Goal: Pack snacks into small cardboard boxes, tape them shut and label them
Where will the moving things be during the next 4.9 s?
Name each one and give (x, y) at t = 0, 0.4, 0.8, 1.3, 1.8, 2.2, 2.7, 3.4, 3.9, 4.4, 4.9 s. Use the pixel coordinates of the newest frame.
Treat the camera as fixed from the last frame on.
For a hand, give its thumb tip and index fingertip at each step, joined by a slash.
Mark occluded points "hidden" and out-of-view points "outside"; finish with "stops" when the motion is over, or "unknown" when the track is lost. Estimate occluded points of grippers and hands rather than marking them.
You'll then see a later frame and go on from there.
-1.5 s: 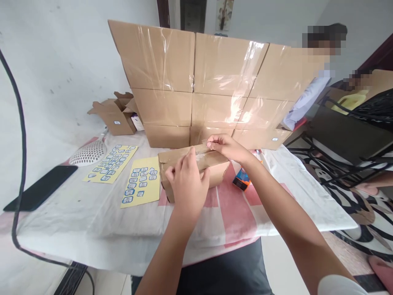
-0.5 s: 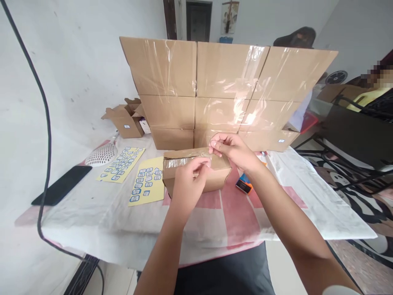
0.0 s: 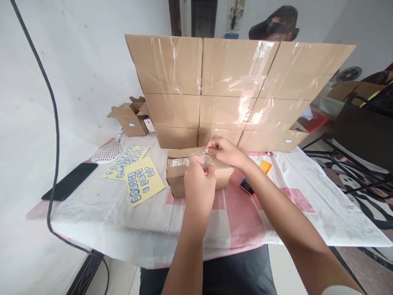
small cardboard box: (198, 170) (198, 170) (198, 170) (198, 170) (198, 170) (198, 170) (198, 170) (198, 170) (198, 170) (198, 170) (204, 166)
yellow label sheet: (144, 180) (144, 180) (144, 180) (140, 219) (125, 239) (134, 228) (135, 220) (157, 186) stops
small blue and white label: hidden hidden hidden hidden hidden hidden hidden (211, 208) (230, 204) (245, 202) (231, 171)
left hand: (209, 166)/(205, 163) (206, 168)/(209, 165) (173, 190)/(175, 183) (127, 260)/(145, 234) (136, 277)/(136, 247) (146, 237)/(144, 232) (102, 228)/(107, 225) (210, 216)/(202, 196) (232, 204)/(231, 203) (242, 205)/(244, 203) (202, 181)/(203, 165)
right hand: (207, 151)/(209, 155) (205, 158)/(212, 143) (238, 144)/(245, 141) (165, 225)/(168, 218) (137, 244)/(132, 231) (148, 238)/(148, 251) (148, 208)/(146, 218) (214, 215)/(212, 218) (241, 208)/(241, 203) (247, 205)/(247, 206) (239, 168)/(233, 174)

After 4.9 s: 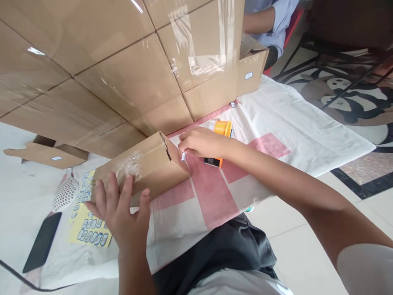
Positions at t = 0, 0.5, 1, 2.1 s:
small cardboard box: (141, 170) (139, 168) (138, 168) (320, 142)
left hand: (147, 189)/(132, 175) (145, 188)/(130, 176) (138, 192)/(128, 180) (301, 218)/(284, 152)
right hand: (191, 147)/(188, 156) (183, 155)/(181, 159) (175, 175)/(175, 157) (351, 201)/(363, 178)

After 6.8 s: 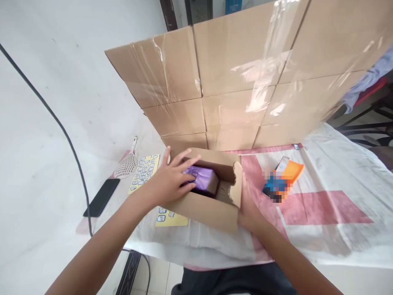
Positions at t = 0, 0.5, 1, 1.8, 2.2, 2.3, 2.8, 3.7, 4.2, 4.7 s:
yellow label sheet: (170, 217) (170, 217) (170, 217) (170, 217) (170, 217) (170, 217) (170, 217) (170, 217) (164, 231) (179, 283)
orange and blue tape dispenser: (282, 180) (282, 180) (282, 180) (311, 190) (324, 190) (311, 180) (278, 179) stops
strip of clear tape: hidden hidden hidden hidden (273, 214) (280, 216) (268, 225) (206, 171) (204, 178) (204, 178)
left hand: (191, 178)/(198, 177) (181, 191)/(176, 172) (212, 205)/(211, 174) (295, 218)/(289, 214) (278, 217)/(262, 214) (278, 220)/(261, 218) (274, 228)/(253, 225) (225, 201)/(220, 184) (156, 266)/(171, 247) (186, 278)/(184, 263)
right hand: (219, 207)/(240, 169) (248, 179)/(242, 157) (308, 181)/(310, 175) (323, 192)/(319, 206) (359, 181)/(321, 189) (341, 176)/(315, 182) (278, 227)/(278, 235) (228, 149)/(236, 132) (200, 273)/(205, 285) (187, 260)/(188, 272)

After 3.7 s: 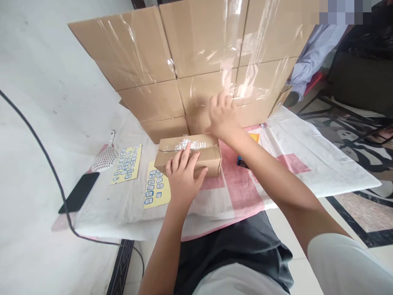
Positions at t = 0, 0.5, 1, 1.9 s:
yellow label sheet: (157, 185) (152, 205) (169, 236) (152, 203)
left hand: (205, 168)/(200, 155) (148, 237)/(160, 216) (175, 233)/(173, 221) (142, 219)/(143, 215)
right hand: (204, 126)/(210, 109) (188, 229)/(194, 238) (176, 221)/(178, 231) (163, 188)/(163, 192)

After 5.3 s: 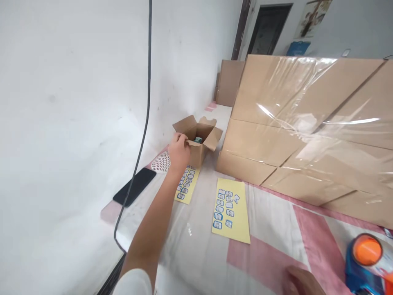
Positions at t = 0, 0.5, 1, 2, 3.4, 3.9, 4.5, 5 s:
small cardboard box with green tube: (198, 141) outside outside outside outside outside outside (337, 281)
orange and blue tape dispenser: (368, 264) (368, 264) (368, 264) (368, 264) outside outside outside outside
strip of clear tape: hidden hidden hidden hidden hidden outside outside (349, 272)
left hand: (186, 140)/(190, 137) (128, 271)/(143, 246) outside/(296, 244) outside/(316, 257) outside outside outside outside

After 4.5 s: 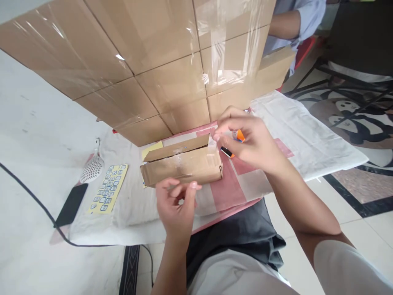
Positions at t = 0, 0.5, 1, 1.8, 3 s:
yellow label sheet: (151, 150) (151, 150) (146, 178) (131, 221) (138, 232)
strip of clear tape: (206, 160) (181, 151) stops
left hand: (194, 182)/(180, 186) (205, 174)/(203, 159) (161, 202)/(151, 186) (145, 270)/(145, 244) (130, 217)/(132, 219)
right hand: (211, 140)/(214, 148) (189, 122)/(198, 106) (211, 196)/(209, 199) (139, 229)/(147, 225) (146, 214)/(152, 223)

